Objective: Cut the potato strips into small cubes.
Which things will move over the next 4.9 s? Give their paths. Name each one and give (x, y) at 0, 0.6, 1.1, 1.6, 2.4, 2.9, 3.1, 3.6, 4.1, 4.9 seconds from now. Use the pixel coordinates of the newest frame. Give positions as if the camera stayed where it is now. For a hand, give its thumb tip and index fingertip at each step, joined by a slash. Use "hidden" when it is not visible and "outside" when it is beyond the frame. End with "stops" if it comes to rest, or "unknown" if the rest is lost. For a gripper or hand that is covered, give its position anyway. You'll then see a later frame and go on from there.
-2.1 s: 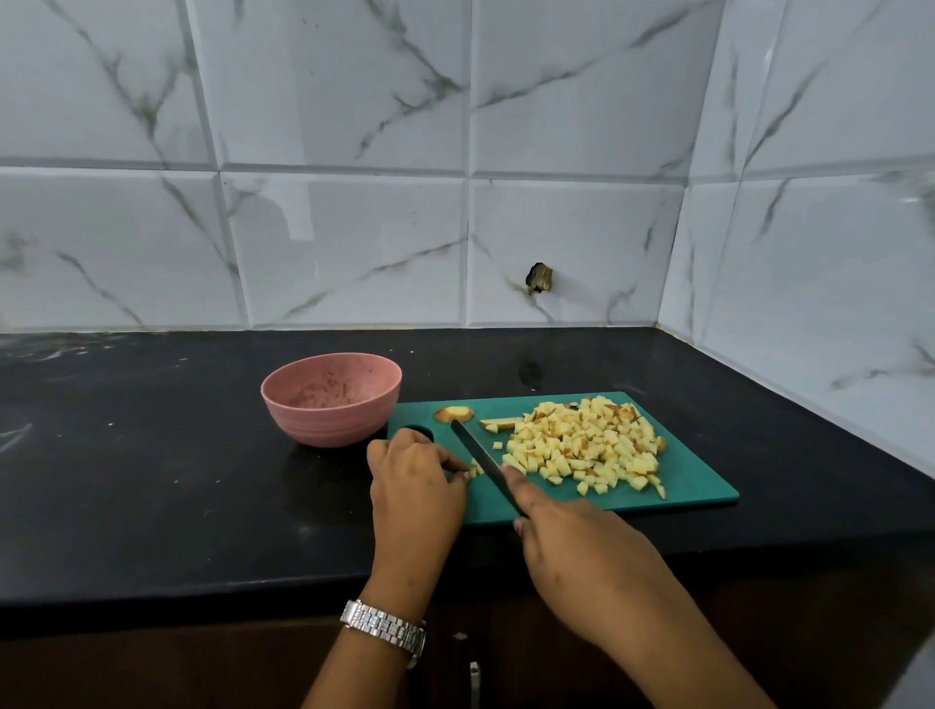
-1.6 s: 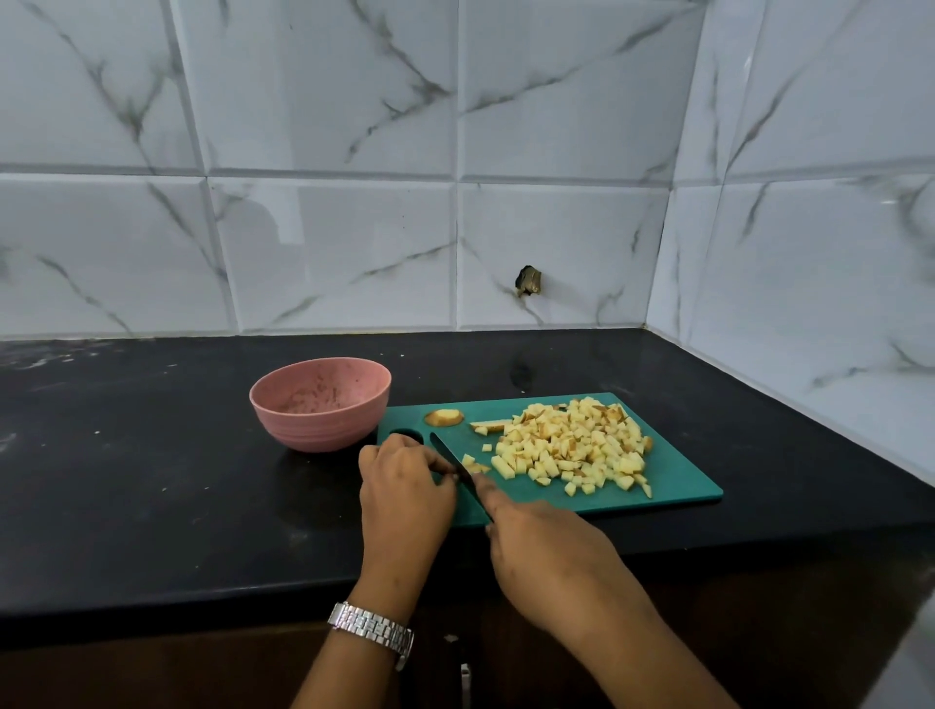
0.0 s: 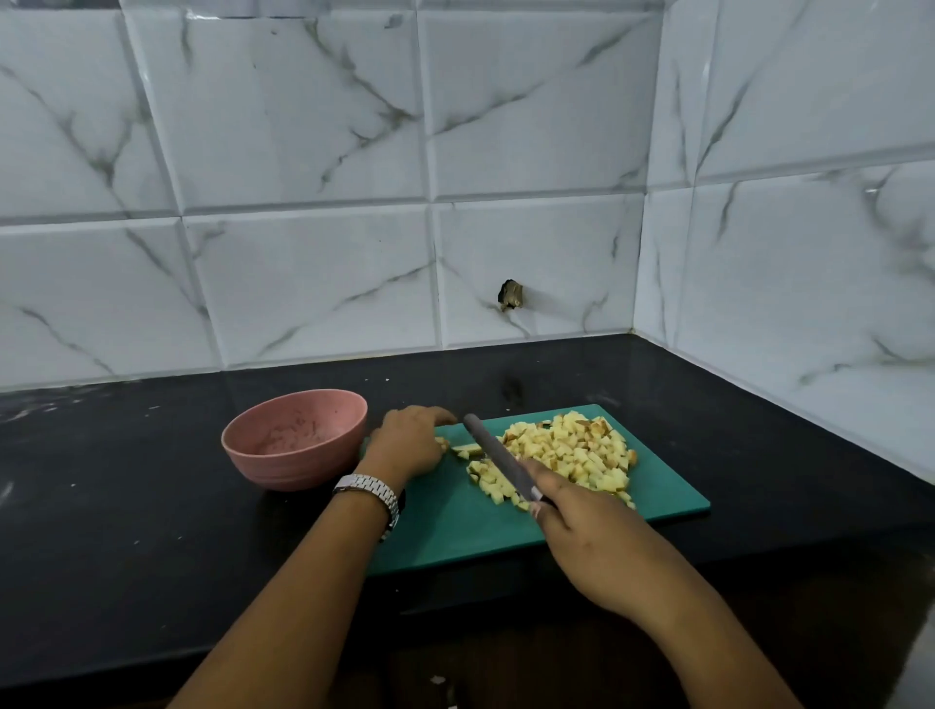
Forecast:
black-handled kitchen knife: (514, 471) (542, 461) (499, 496) (471, 499) (464, 522) (518, 506) (513, 511) (485, 506) stops
long potato strip: (466, 449) (481, 439) (444, 481) (440, 486) (432, 484) (450, 487) (454, 488) (458, 504) (449, 510) (456, 505)
left hand: (445, 437)/(453, 417) (468, 417)/(473, 419) (430, 468)/(433, 453) (449, 479)/(437, 457) (429, 470)/(427, 466) (440, 471)/(458, 449) (449, 474)/(445, 463) (455, 494)/(448, 489) (444, 500)/(440, 489) (439, 498)/(451, 467)
right hand: (526, 490)/(514, 435) (553, 480)/(542, 431) (511, 516)/(500, 470) (488, 522)/(472, 464) (501, 588)/(468, 495) (530, 534)/(518, 467) (527, 542)/(515, 474) (529, 581)/(497, 485) (507, 559)/(482, 475) (492, 551)/(488, 469)

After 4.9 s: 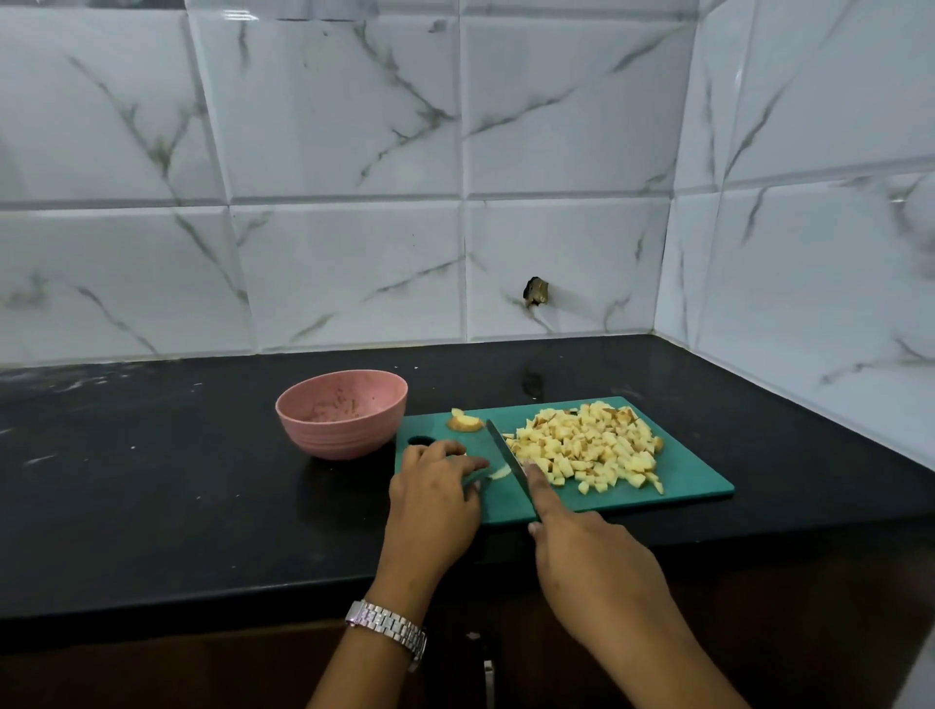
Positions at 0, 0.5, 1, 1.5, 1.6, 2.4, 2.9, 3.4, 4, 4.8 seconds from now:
black-handled kitchen knife: (519, 472) (517, 475) (496, 473) (494, 469) (490, 480) (480, 477) (472, 487) (521, 461) (533, 461) (518, 469)
long potato strip: (498, 472) (477, 460) (476, 475) (477, 477) (474, 478) (471, 479) (463, 476) hidden hidden hidden
small potato wedge: (457, 414) (457, 414) (457, 414) (457, 414) (457, 414) (457, 414) hidden hidden (462, 421) (483, 461)
left hand: (477, 470)/(487, 443) (475, 466)/(476, 450) (471, 474)/(462, 455) (465, 477)/(462, 461) (464, 476)/(461, 463) (460, 477)/(456, 464) (449, 481)/(455, 465) (474, 455)/(468, 435) (469, 420)/(471, 411) (483, 462)/(478, 427)
right hand: (530, 515)/(527, 442) (530, 506)/(521, 447) (527, 517)/(502, 443) (528, 519)/(497, 442) (523, 535)/(494, 456) (512, 531)/(483, 451) (502, 538)/(475, 458) (534, 482)/(521, 428) (550, 485)/(537, 436) (535, 495)/(521, 442)

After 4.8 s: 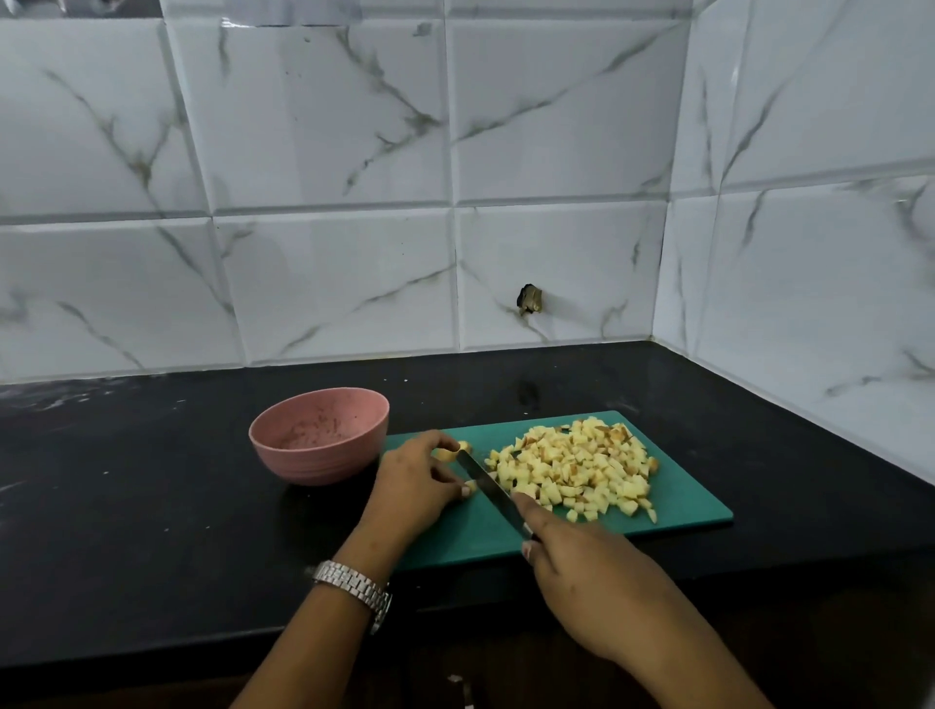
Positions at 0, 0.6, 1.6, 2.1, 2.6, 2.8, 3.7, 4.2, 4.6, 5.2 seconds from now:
black-handled kitchen knife: (501, 501) (487, 504) (508, 503) (481, 508) (476, 508) (473, 514) (511, 521) (552, 494) (539, 501) (514, 504)
rounded potato slice with skin: (456, 449) (456, 449) (456, 449) (456, 449) (456, 449) (456, 449) (459, 450) (461, 451) (461, 454) (459, 492)
left hand: (468, 488)/(462, 451) (463, 471)/(450, 443) (459, 485)/(458, 474) (447, 473)/(453, 467) (445, 469)/(447, 469) (441, 471)/(447, 469) (468, 454)/(468, 454) (440, 453)/(459, 446) (451, 450)/(462, 439) (459, 494)/(477, 484)
right hand: (518, 530)/(504, 470) (526, 564)/(495, 478) (541, 549)/(515, 471) (496, 544)/(483, 479) (492, 541)/(475, 477) (495, 542)/(474, 479) (564, 613)/(517, 505) (565, 506)/(549, 458) (553, 511)/(535, 474) (528, 524)/(513, 471)

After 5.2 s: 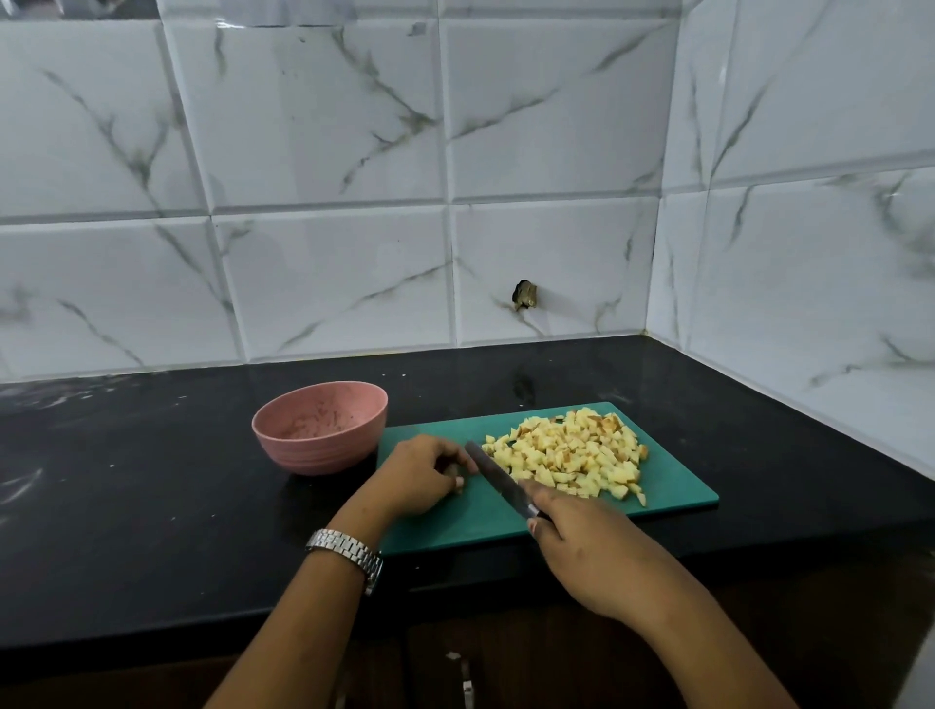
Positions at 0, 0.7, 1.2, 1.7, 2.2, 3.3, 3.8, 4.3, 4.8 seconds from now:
black-handled kitchen knife: (508, 488) (472, 489) (475, 512) (519, 508) (507, 495) (487, 500) (477, 504) (501, 508) (490, 496)
rounded potato slice with skin: (456, 479) (457, 480) (453, 473) (469, 475) (477, 488) (469, 493) hidden hidden hidden
thin potato strip: hidden hidden hidden hidden (446, 459) (446, 459) (446, 459) (455, 471) (464, 482)
left hand: (456, 481)/(473, 472) (451, 471)/(452, 459) (435, 461)/(444, 446) (446, 461)/(468, 445) (466, 480)/(460, 474) (461, 482)/(456, 476) (456, 481)/(453, 475) (427, 455)/(443, 451) (457, 471)/(461, 461)
right hand: (521, 507)/(508, 457) (503, 559)/(481, 468) (511, 593)/(487, 491) (535, 527)/(522, 475) (540, 541)/(515, 466) (521, 550)/(496, 469) (522, 559)/(490, 476) (522, 549)/(505, 480) (512, 534)/(498, 467)

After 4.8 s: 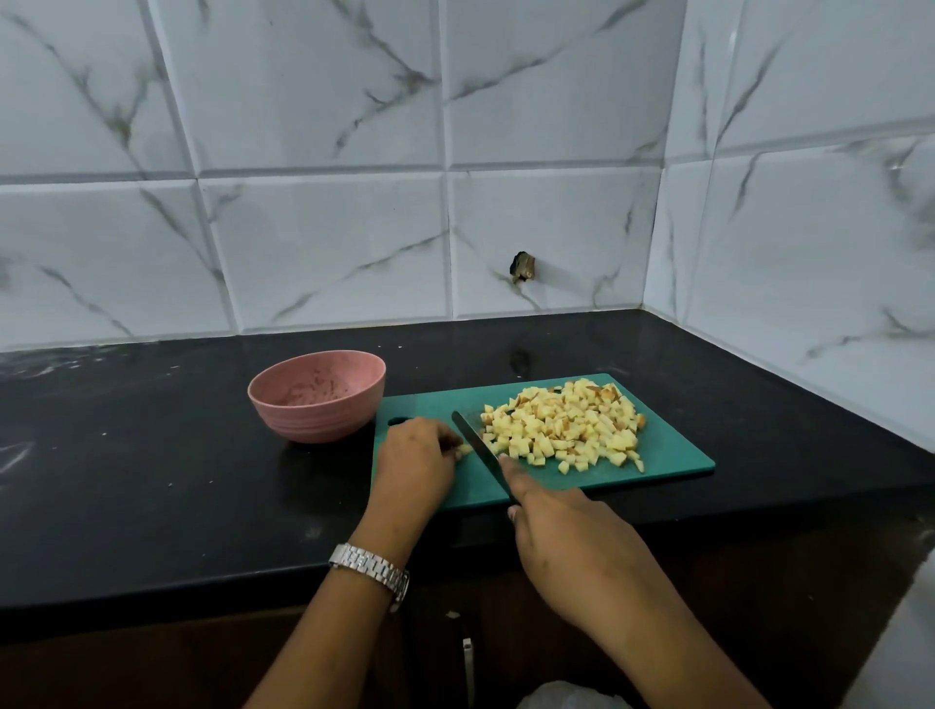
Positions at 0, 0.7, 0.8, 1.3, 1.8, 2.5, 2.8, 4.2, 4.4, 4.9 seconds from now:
black-handled kitchen knife: (491, 462) (472, 457) (468, 450) (464, 456) (469, 459) (484, 465) (469, 459) (475, 459) (487, 467) (479, 471)
right hand: (513, 498)/(499, 434) (512, 520)/(481, 434) (505, 510)/(475, 429) (501, 515)/(470, 433) (498, 511)/(478, 434) (503, 488)/(480, 435) (512, 504)/(473, 435) (513, 521)/(482, 439) (518, 521)/(494, 439) (514, 526)/(487, 449)

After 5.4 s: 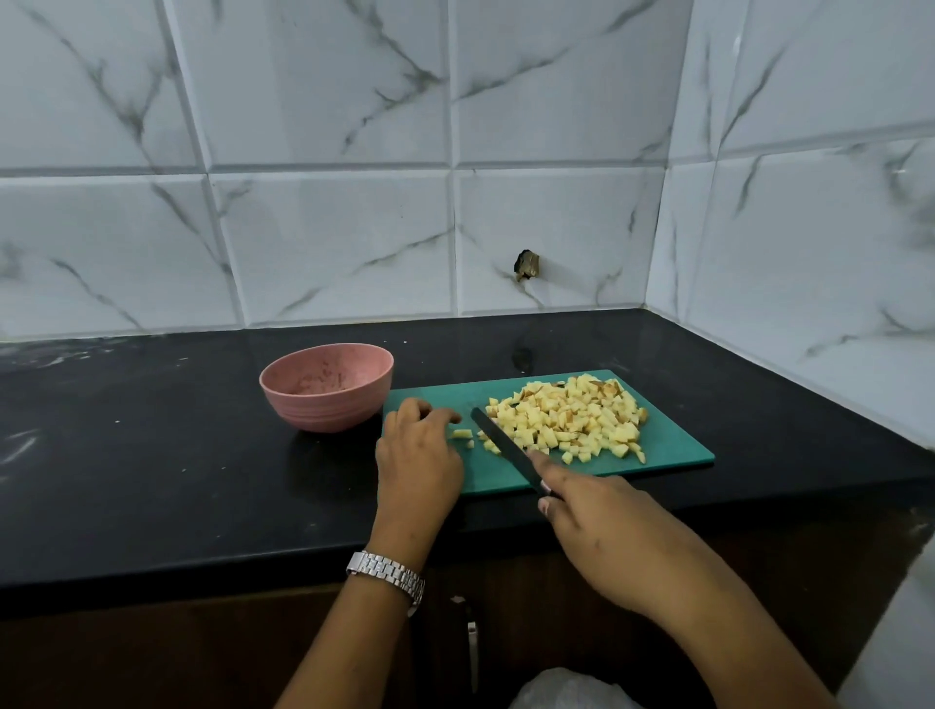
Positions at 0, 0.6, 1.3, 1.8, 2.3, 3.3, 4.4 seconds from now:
black-handled kitchen knife: (516, 455) (499, 460) (483, 455) (475, 455) (471, 461) (534, 501) (679, 397)
left hand: (439, 430)/(454, 406) (451, 427)/(454, 418) (455, 429)/(446, 430) (447, 430)/(445, 418) (445, 431)/(443, 422) (438, 440)/(459, 425) (443, 436)/(453, 419)
right hand: (532, 488)/(517, 426) (515, 488)/(499, 431) (501, 487)/(488, 426) (492, 491)/(476, 429) (505, 519)/(479, 443) (565, 514)/(544, 478) (705, 425)/(691, 382)

